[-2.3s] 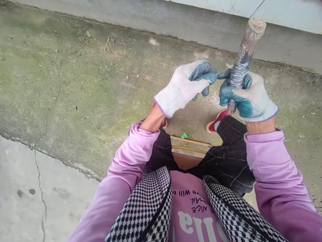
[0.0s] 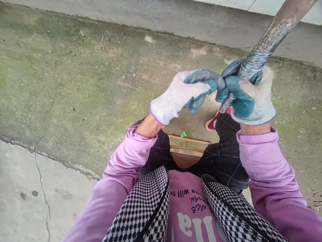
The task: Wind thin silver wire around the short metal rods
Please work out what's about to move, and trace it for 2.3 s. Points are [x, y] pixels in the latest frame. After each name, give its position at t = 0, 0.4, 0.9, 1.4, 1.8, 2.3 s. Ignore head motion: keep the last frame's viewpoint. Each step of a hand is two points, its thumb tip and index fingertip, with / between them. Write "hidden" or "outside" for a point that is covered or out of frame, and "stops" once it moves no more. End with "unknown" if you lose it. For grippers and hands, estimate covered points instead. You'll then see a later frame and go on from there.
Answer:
rod wound with silver wire: [257, 58] [260, 60] [256, 59] [250, 61] [261, 60] [260, 61]
left hand: [212, 84]/[218, 89] [219, 87]/[224, 82] [211, 83]/[215, 77] [215, 84]/[216, 77] [209, 87]/[212, 65] [211, 86]/[216, 80]
right hand: [219, 81]/[224, 77] [223, 89]/[223, 69] [217, 79]/[223, 76] [207, 76]/[220, 76] [220, 73]/[228, 80] [220, 74]/[228, 83]

